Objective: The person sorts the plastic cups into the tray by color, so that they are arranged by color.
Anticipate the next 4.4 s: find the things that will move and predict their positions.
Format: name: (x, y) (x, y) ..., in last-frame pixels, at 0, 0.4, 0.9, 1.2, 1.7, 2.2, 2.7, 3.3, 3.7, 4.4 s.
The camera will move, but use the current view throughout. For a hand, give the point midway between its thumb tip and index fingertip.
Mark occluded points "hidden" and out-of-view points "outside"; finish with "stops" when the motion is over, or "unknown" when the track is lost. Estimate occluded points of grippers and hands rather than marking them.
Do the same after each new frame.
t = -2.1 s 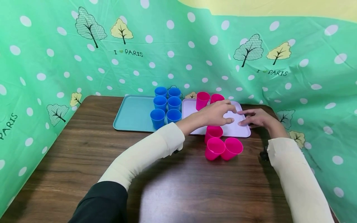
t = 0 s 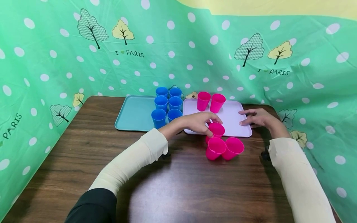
pink plastic cup: (215, 131) (217, 128) (213, 121) (209, 115) (206, 113) (206, 110) stops
left hand: (223, 131) (224, 127) (221, 120) (216, 113) (211, 112) (209, 113) (208, 114) (208, 115) (208, 117) (213, 122)

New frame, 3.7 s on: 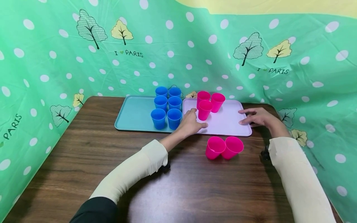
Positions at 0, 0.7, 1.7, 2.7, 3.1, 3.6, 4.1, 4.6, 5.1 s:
pink plastic cup: (215, 148) (215, 148) (215, 148) (215, 147) (214, 142) (215, 130) (217, 125) (222, 122) (222, 122)
left hand: (207, 117) (213, 121) (226, 142) (222, 148) (221, 142) (222, 129) (224, 123) (228, 120) (227, 125)

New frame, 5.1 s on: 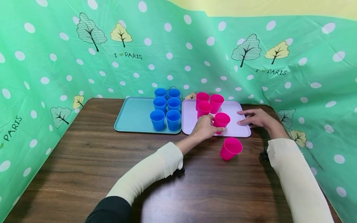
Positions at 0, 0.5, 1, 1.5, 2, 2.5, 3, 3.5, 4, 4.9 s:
pink plastic cup: (221, 123) (221, 121) (221, 118) (218, 112) stops
pink plastic cup: (231, 149) (231, 149) (231, 149) (231, 149) (231, 149) (231, 149) (231, 149) (231, 149) (229, 147) (216, 127)
left hand: (226, 126) (224, 129) (230, 131) (229, 125) (229, 127) (238, 135) (242, 148) (239, 148) (237, 146) (224, 124)

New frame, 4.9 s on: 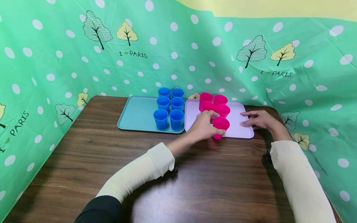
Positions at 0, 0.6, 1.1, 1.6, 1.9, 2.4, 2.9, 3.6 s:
pink plastic cup: (220, 128) (215, 123) stops
left hand: (227, 125) (223, 120) (221, 119) (219, 120) (218, 122) (214, 123) (213, 124) (210, 123)

